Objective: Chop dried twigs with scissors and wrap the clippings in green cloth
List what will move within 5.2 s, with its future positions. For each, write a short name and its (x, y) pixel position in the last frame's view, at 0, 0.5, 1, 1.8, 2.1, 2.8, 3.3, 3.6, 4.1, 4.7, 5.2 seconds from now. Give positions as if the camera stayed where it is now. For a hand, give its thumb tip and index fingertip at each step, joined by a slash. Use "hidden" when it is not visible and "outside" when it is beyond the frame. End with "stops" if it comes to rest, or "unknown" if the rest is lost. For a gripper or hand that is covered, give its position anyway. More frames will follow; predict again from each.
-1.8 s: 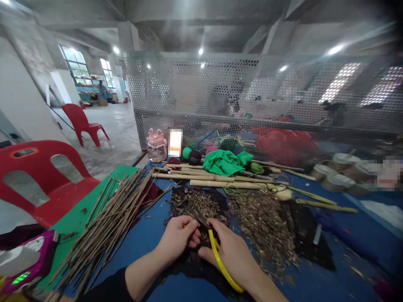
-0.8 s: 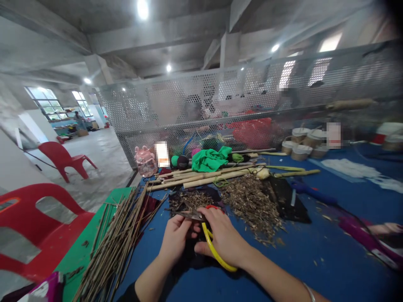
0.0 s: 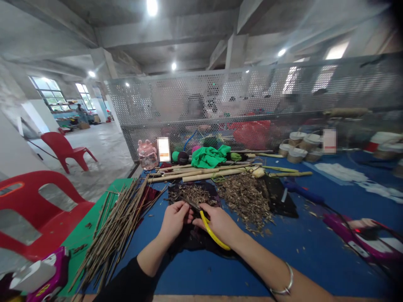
scissors with yellow and red handles: (205, 221) (204, 222) (205, 220) (204, 220) (205, 222) (209, 215) (208, 217) (207, 218) (208, 217) (209, 217) (212, 231)
small bunch of dried twigs: hidden hidden hidden hidden hidden hidden hidden hidden (127, 197) (131, 181) (150, 183)
left hand: (191, 203)/(191, 210) (190, 203)/(191, 209) (190, 202)/(191, 209) (189, 203)/(191, 207) (189, 205)/(190, 213) (164, 200)/(160, 203) (135, 201)/(133, 204) (137, 204)/(137, 201) (129, 185)/(129, 187) (128, 175)/(133, 173) (154, 169)/(158, 166)
right hand: (195, 221)/(198, 214) (194, 224)/(197, 210) (194, 221)/(196, 210) (195, 224)/(196, 205) (196, 225)/(196, 211) (200, 214)/(201, 201) (199, 217)/(199, 204) (198, 218)/(200, 205) (198, 217)/(200, 204) (205, 212)/(210, 204) (190, 204)/(191, 195)

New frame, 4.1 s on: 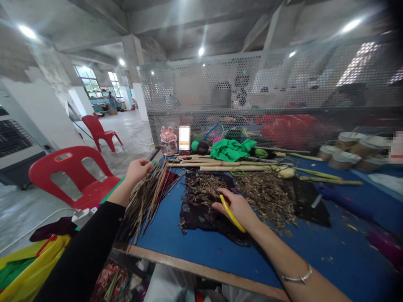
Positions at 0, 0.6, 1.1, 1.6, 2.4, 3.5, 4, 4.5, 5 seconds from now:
scissors with yellow and red handles: (225, 204) (225, 204) (229, 213) stops
small bunch of dried twigs: (150, 174) (154, 162) (173, 164) (197, 172) (191, 209) (194, 201) (206, 196) (208, 195) (213, 196)
left hand: (153, 164)/(152, 166) (153, 156)/(157, 154) (178, 151)/(181, 149) (173, 186)/(173, 181) (174, 188)/(168, 187) (202, 194)/(205, 199) (191, 179)/(192, 176) (198, 183)/(199, 181) (216, 199)/(219, 193)
right hand: (214, 203)/(216, 192) (221, 200)/(227, 194) (209, 189)/(209, 181) (229, 155)/(222, 163) (213, 175)/(212, 183) (214, 166)/(211, 174) (211, 191)/(202, 185) (207, 189)/(208, 193) (215, 181)/(217, 189)

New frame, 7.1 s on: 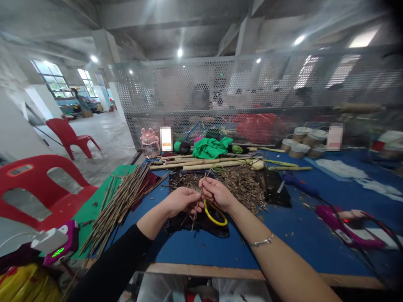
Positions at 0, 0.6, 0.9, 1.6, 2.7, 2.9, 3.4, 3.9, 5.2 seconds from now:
scissors with yellow and red handles: (212, 211) (212, 211) (212, 211) (211, 207) (219, 191) (219, 192) (214, 184) (211, 194) (210, 202)
small bunch of dried twigs: (198, 204) (196, 190) (198, 195) (189, 205) (189, 208) (190, 209) (191, 203) (193, 203) (197, 216)
left hand: (204, 194)/(204, 202) (198, 192)/(200, 196) (201, 196)/(203, 202) (196, 193)/(196, 197) (197, 196)/(197, 197) (197, 196)/(199, 196) (195, 190)/(196, 191) (197, 193)/(199, 193) (201, 198)/(197, 201)
right hand: (203, 181)/(201, 187) (203, 177)/(204, 180) (207, 175)/(206, 179) (210, 199)/(210, 192) (218, 192)/(207, 180) (218, 193)/(207, 183) (208, 186)/(205, 178) (199, 196)/(202, 182) (199, 205)/(200, 191)

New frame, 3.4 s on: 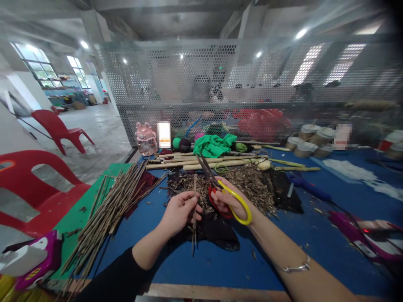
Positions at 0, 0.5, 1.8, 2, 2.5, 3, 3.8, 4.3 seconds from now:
scissors with yellow and red handles: (220, 190) (216, 200) (214, 207) stops
small bunch of dried twigs: (195, 212) (197, 213) (202, 228) (201, 228) (200, 230) (205, 232) (201, 231) (199, 229)
left hand: (200, 197)/(199, 197) (202, 201)/(202, 200) (206, 206)/(201, 209) (206, 206)/(200, 210) (205, 202)/(199, 206) (206, 204)/(201, 206) (203, 203)/(200, 205) (202, 201)/(199, 204)
right hand: (215, 194)/(211, 183) (204, 204)/(206, 186) (203, 213)/(203, 196) (200, 209)/(205, 207) (202, 216)/(203, 197) (200, 215)/(201, 194) (202, 219)/(203, 197) (201, 210)/(209, 210)

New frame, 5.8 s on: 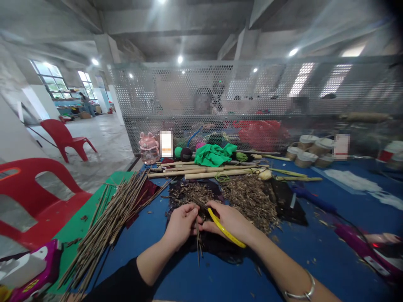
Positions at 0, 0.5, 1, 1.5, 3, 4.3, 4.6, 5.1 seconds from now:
small bunch of dried twigs: (198, 235) (198, 236) (196, 234) (195, 237) (196, 220) (196, 230) stops
left hand: (202, 207)/(201, 211) (204, 210)/(199, 216) (201, 206)/(198, 212) (200, 209)/(198, 218) (201, 206)/(198, 202) (203, 210)/(201, 210) stops
right hand: (203, 226)/(209, 216) (204, 231)/(207, 217) (204, 230)/(207, 214) (201, 228)/(210, 225) (201, 219)/(206, 196) (200, 226)/(205, 213) (198, 229)/(201, 208) (199, 223)/(206, 218)

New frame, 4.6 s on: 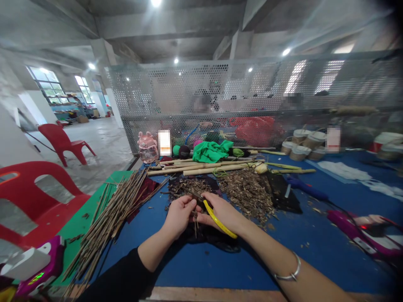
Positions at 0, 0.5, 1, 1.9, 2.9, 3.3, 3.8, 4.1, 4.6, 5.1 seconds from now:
scissors with yellow and red handles: (210, 211) (211, 211) (210, 214) (215, 194) (212, 208) (213, 208) (212, 211) stops
left hand: (200, 200)/(198, 204) (200, 199)/(198, 203) (199, 199)/(196, 207) (206, 206)/(196, 189) (200, 199)/(200, 202) (200, 200)/(199, 204) (202, 202)/(200, 209) (200, 199)/(198, 204) (200, 199)/(198, 206) (197, 196)/(195, 202)
right hand: (197, 219)/(200, 200) (197, 214)/(204, 209) (197, 219)/(204, 209) (203, 201)/(203, 189) (199, 216)/(200, 191) (200, 220)/(201, 193) (199, 217)/(206, 209) (198, 216)/(206, 207) (198, 219)/(206, 211) (199, 221)/(203, 204)

